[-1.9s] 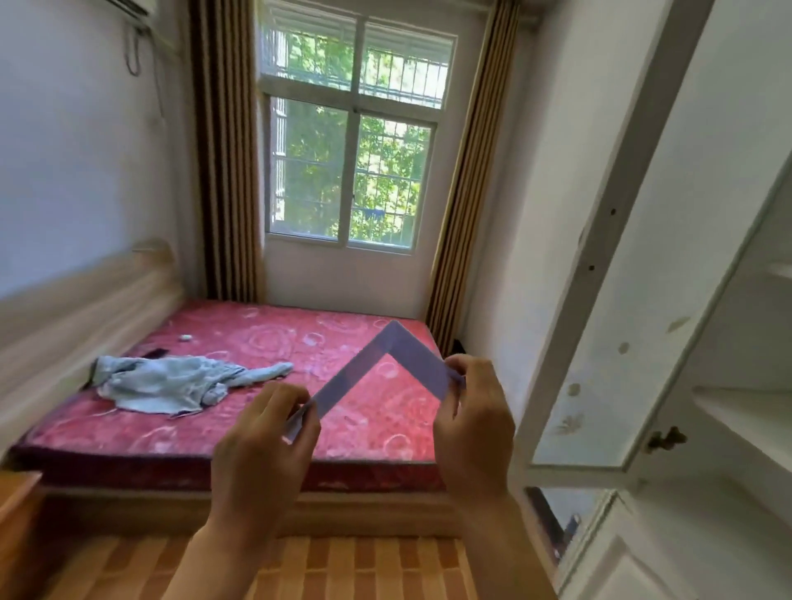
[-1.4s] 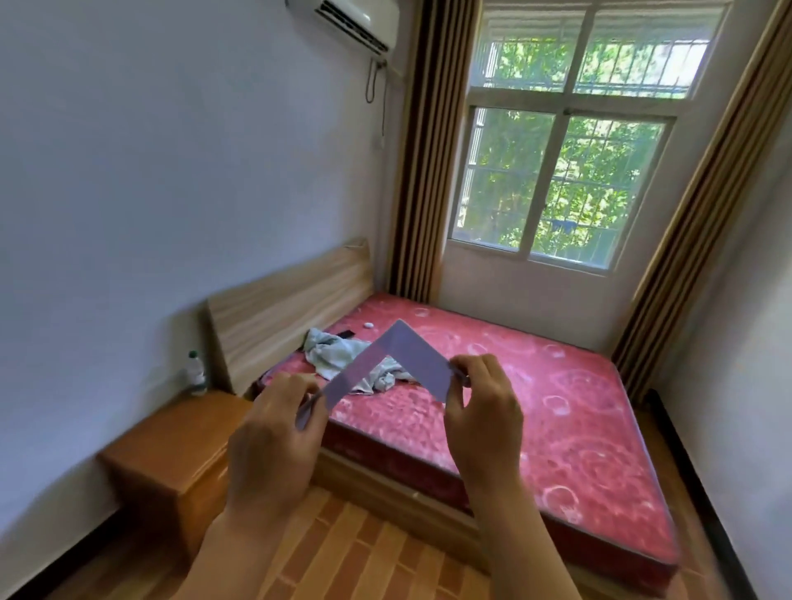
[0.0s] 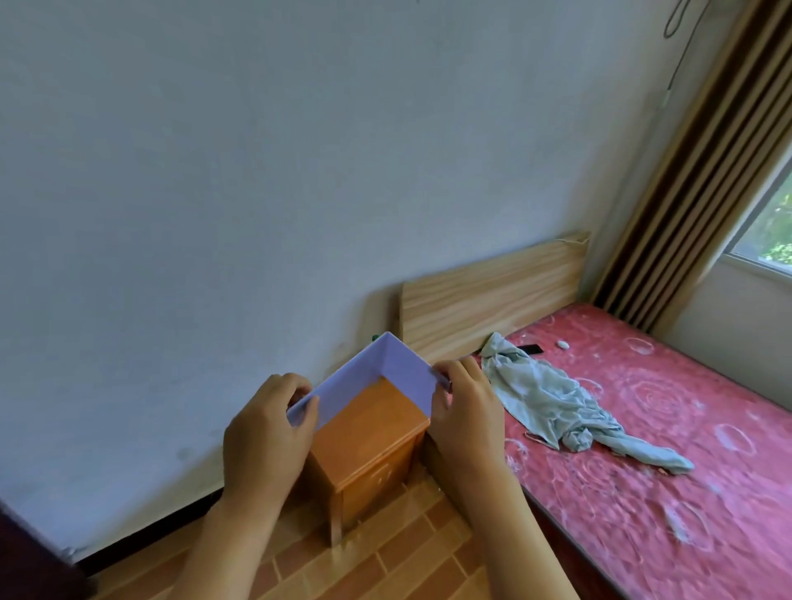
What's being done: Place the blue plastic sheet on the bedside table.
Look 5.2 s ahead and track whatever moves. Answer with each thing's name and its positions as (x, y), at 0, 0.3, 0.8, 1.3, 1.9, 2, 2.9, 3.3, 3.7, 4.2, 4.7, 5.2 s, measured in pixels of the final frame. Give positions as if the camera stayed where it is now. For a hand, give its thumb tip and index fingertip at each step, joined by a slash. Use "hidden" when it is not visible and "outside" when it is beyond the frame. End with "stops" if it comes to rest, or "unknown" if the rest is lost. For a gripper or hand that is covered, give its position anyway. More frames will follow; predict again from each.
blue L-shaped plastic sheet: (377, 356) (333, 328) (331, 300) (365, 284) (364, 325) (364, 333) (335, 374) (328, 373) (324, 375) (325, 373) (325, 374) (326, 364)
left hand: (306, 401)/(307, 400) (271, 363)/(268, 360) (284, 328)/(283, 323) (329, 300)/(331, 296) (332, 335)/(334, 330) (331, 340)/(333, 336) (308, 382)/(309, 380) (300, 386)/(301, 384) (308, 383)/(310, 378) (319, 372)/(324, 371) (321, 372)/(322, 365) (326, 350)/(327, 343)
right hand: (443, 388)/(433, 377) (397, 356)/(388, 345) (379, 325)/(372, 315) (399, 302)/(394, 297) (390, 339)/(387, 333) (388, 347)/(385, 342) (355, 385)/(353, 382) (349, 386)/(346, 382) (345, 386)/(342, 382) (345, 385)/(342, 381) (347, 384)/(348, 380) (366, 364)/(369, 360)

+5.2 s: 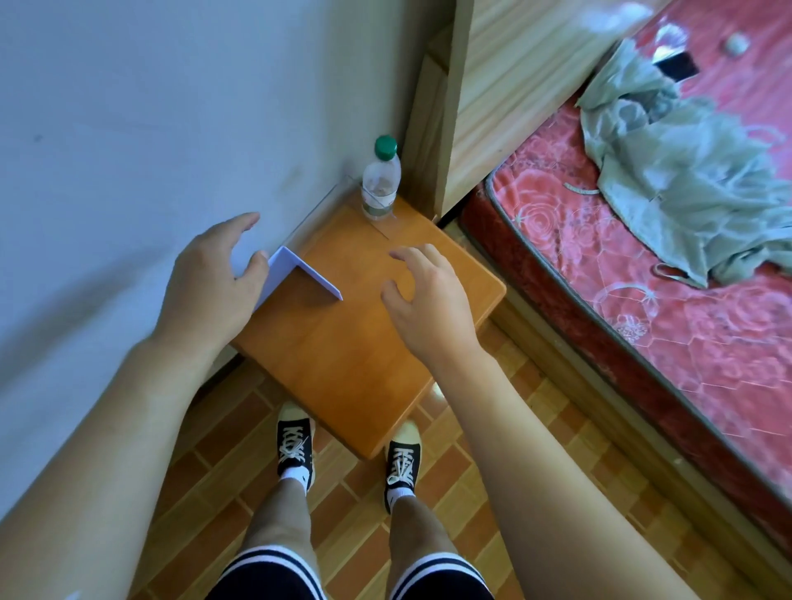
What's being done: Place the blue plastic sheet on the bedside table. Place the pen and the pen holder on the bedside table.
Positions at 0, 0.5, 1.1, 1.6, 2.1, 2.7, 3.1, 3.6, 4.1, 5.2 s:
left hand: (258, 252)/(253, 216) (144, 218)/(138, 128) unknown
right hand: (391, 275)/(392, 249) (564, 230)/(580, 147) unknown

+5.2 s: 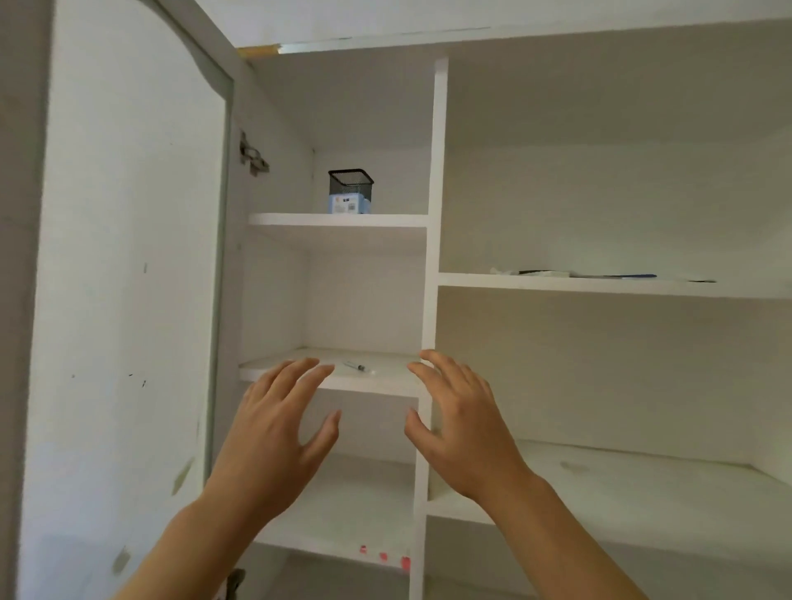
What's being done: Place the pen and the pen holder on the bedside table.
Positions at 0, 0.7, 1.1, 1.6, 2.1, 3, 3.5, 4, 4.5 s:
white pen: (359, 367) (359, 367) (359, 367) (356, 365) (357, 363) (338, 297) (328, 227) stops
left hand: (340, 415)/(332, 367) (323, 375)/(324, 350) (329, 364)/(332, 343) (330, 366)/(333, 349) (335, 362)/(336, 344) (323, 298)/(327, 292) (310, 230)/(312, 225) (315, 225)/(315, 223) (316, 229)/(318, 217)
right hand: (408, 406)/(407, 367) (358, 372)/(358, 343) (337, 381)/(342, 348) (352, 363)/(358, 376) (367, 363)/(355, 360) (356, 291)/(352, 283) (358, 203)/(355, 196) (348, 184)/(351, 161) (359, 172)/(357, 169)

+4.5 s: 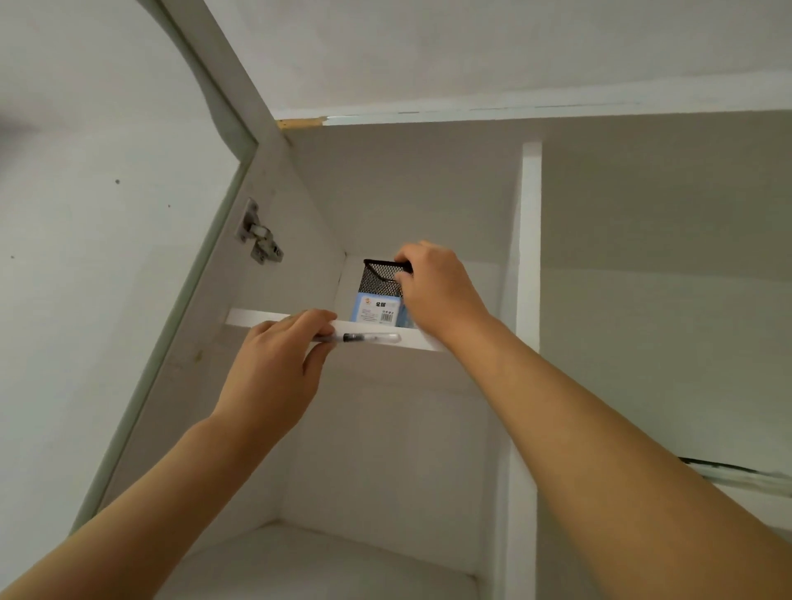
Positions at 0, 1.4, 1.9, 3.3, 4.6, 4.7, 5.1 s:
white pen: (349, 338) outside hidden hidden hidden hidden hidden
black mesh pen holder: (382, 294) outside hidden hidden hidden hidden hidden
left hand: (326, 343)/(331, 325) outside unknown
right hand: (403, 270)/(400, 266) (425, 541)/(387, 523) unknown

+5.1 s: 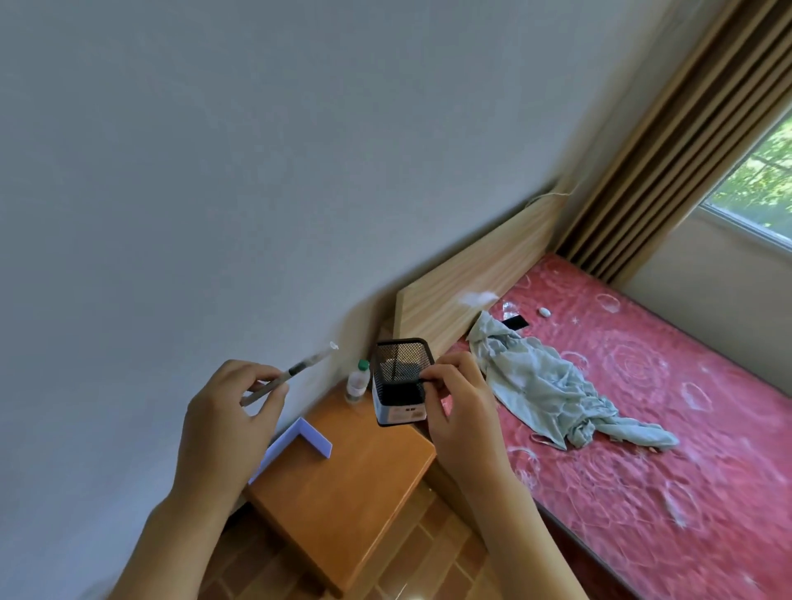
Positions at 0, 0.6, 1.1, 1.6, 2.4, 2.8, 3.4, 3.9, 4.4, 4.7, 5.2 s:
white pen: (287, 375) (339, 357) (348, 379) (323, 396) (318, 413) (314, 415) (314, 418) (311, 422) (310, 423) (310, 421) (329, 404)
black mesh pen holder: (401, 382) (416, 368) (394, 384) (352, 402) (341, 412) (341, 410) (341, 410) (339, 406) (338, 404) (338, 405) (335, 410)
left hand: (280, 390)/(278, 382) (330, 371)/(328, 366) (339, 393)/(343, 387) (313, 406)/(315, 402) (309, 421)/(308, 418) (305, 423)/(304, 419) (302, 425)/(304, 419) (300, 428)/(303, 418) (300, 429)/(302, 420) (300, 427)/(302, 417) (317, 410)/(319, 403)
right hand: (432, 385)/(425, 376) (432, 376)/(426, 371) (407, 396)/(403, 391) (365, 416)/(362, 411) (356, 423)/(354, 419) (355, 429)/(354, 418) (345, 429)/(346, 424) (343, 422)/(345, 416) (341, 416)/(344, 409) (341, 415)/(343, 406) (349, 417)/(351, 402)

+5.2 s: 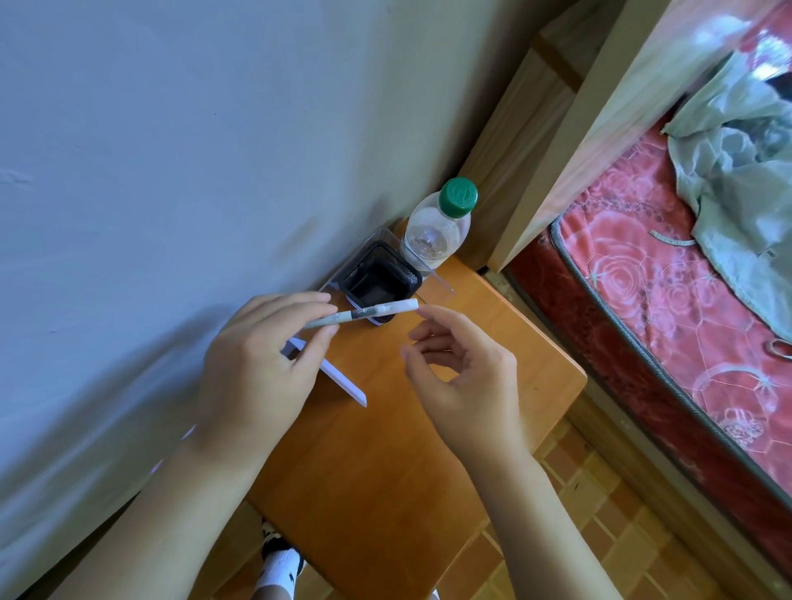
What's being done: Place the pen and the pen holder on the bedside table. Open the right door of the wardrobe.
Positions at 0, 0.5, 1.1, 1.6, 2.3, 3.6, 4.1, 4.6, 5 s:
white pen: (354, 314) (392, 318) (405, 295) (384, 293) (395, 284) hidden hidden hidden hidden
left hand: (323, 327)/(327, 308) (347, 331)/(351, 306) (357, 326)/(341, 273) (356, 330)/(342, 279) (349, 335)/(337, 284) unknown
right hand: (410, 348)/(417, 310) (439, 330)/(439, 312) (443, 307)/(442, 289) (406, 299)/(404, 288) (428, 312)/(436, 279) unknown

